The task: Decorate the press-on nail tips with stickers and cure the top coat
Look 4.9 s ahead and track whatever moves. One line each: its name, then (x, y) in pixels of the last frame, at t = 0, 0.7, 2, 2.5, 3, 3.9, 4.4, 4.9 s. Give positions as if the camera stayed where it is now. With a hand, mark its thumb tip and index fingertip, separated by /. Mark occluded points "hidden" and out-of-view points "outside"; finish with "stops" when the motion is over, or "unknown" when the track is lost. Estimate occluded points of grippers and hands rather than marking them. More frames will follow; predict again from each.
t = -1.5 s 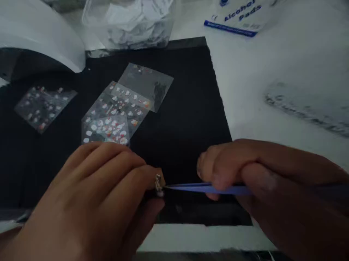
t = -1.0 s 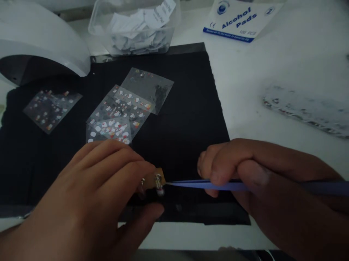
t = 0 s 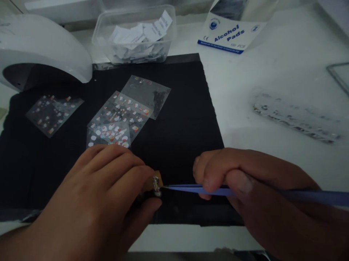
left hand: (153, 190)/(156, 179) (154, 190)/(156, 181) (126, 130)/(107, 97) (123, 131)/(114, 96) (120, 130)/(118, 98) (127, 137)/(122, 82) (112, 132)/(90, 59) (121, 133)/(128, 110)
right hand: (213, 163)/(210, 198) (215, 161)/(214, 198) (244, 170)/(220, 192) (269, 151)/(232, 178) unknown

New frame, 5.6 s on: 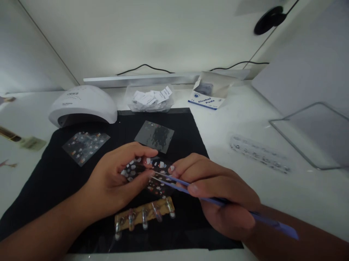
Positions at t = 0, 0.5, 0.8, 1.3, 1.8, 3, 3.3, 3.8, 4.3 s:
purple tweezers: (218, 201) (220, 192) (216, 189) (219, 189) (221, 188) (222, 190) (222, 188) (224, 189) (231, 198)
clear sheet of white and orange cartoon nail stickers: (152, 174) (155, 178) (157, 179) (161, 181) (162, 183) (164, 188) (163, 188) (164, 188) (166, 192)
left hand: (150, 169)/(157, 156) (152, 173)/(158, 168) (155, 177)/(160, 174) (154, 180)/(160, 180) (154, 184)/(161, 183) (155, 189)/(163, 189) (157, 191)/(165, 192) (156, 190)/(164, 190) (157, 192)/(166, 195)
right hand: (248, 221)/(188, 191) (245, 196)/(195, 187) (235, 190)/(193, 185) (237, 191)/(196, 190) (246, 194)/(201, 192) (241, 192)/(200, 193) (239, 185)/(199, 190) (243, 186)/(199, 193) (250, 209)/(203, 207)

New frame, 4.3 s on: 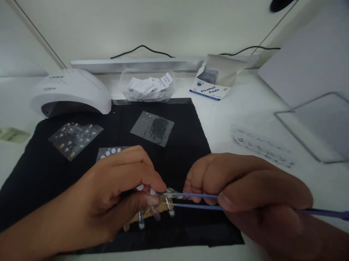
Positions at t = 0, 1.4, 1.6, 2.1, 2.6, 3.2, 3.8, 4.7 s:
purple tweezers: (256, 206) (253, 204) (252, 204) (251, 199) (246, 199) (252, 195) (250, 194) (248, 190)
clear sheet of white and orange cartoon nail stickers: (167, 194) (166, 194) (165, 194) (152, 183) (135, 169) (141, 153) stops
left hand: (156, 192)/(168, 195) (156, 192)/(165, 197) (156, 194)/(163, 197) (152, 185)/(163, 181) (135, 149)/(140, 139) (151, 196)/(158, 199) (154, 196)/(153, 210) (156, 191)/(157, 197)

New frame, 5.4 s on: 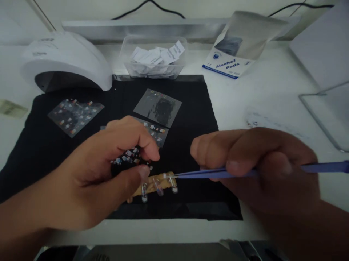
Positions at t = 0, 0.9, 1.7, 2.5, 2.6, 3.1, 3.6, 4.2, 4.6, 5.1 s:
purple tweezers: hidden (218, 173) hidden (197, 173) (200, 172) (211, 161) (216, 155) (204, 142) (197, 138) (196, 138)
left hand: (139, 160)/(152, 165) (138, 200)/(140, 183) (140, 193)/(141, 185) (139, 199)/(141, 184) (140, 196)/(143, 184) (161, 197)/(153, 182) (157, 188)/(154, 181) (155, 187)/(155, 181) stops

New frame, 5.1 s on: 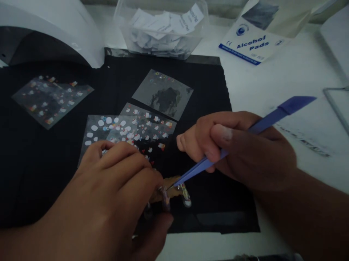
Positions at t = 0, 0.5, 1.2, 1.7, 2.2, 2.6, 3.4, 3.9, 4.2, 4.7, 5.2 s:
purple tweezers: (240, 141) (238, 140) (237, 140) (237, 140) (237, 140) (236, 140) (250, 133) (263, 130) (264, 129) (265, 130) (265, 131)
left hand: (159, 200)/(161, 193) (158, 198)/(162, 191) (158, 199)/(161, 191) (158, 198)/(162, 191) (157, 197)/(162, 192) (156, 200)/(165, 188) (156, 198)/(171, 198) (156, 186)/(171, 198) (147, 182)/(168, 201) (149, 184)/(168, 202) (150, 185)/(168, 202)
right hand: (202, 124)/(223, 163) (206, 121)/(222, 160) (209, 124)/(215, 160) (209, 127)/(217, 162) (209, 127)/(216, 161) (204, 123)/(217, 163) (221, 112)/(230, 153) (257, 90)/(252, 139) (262, 88)/(256, 138) (259, 92)/(252, 137) (262, 91)/(255, 138)

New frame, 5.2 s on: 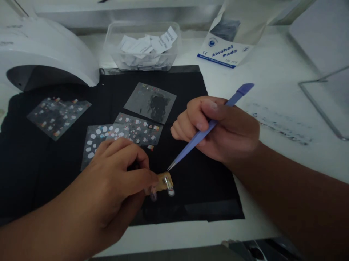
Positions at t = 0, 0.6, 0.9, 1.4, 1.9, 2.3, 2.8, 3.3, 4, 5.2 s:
purple tweezers: (211, 125) (213, 124) (213, 124) (222, 119) (226, 110) (233, 97) (231, 103) (229, 107) (223, 112) (203, 113)
clear sheet of white and orange cartoon nail stickers: (135, 136) (135, 136) (135, 136) (135, 136) (135, 136) (140, 143) (132, 140) (125, 136) (123, 131) (104, 118)
left hand: (140, 179)/(155, 192) (141, 176)/(160, 193) (141, 178)/(159, 195) (116, 144)/(143, 140) (65, 120)/(63, 108) (137, 155)/(134, 113) (124, 149)/(130, 111) (115, 138)/(122, 107) (123, 140)/(124, 109) (99, 118)/(95, 76)
right hand: (202, 97)/(208, 131) (220, 83)/(209, 129) (208, 93)/(209, 127) (219, 87)/(216, 123) (235, 74)/(213, 110) (233, 79)/(211, 100) (229, 89)/(211, 107) (224, 92)/(209, 111) (220, 99)/(205, 117) (204, 101)/(191, 111)

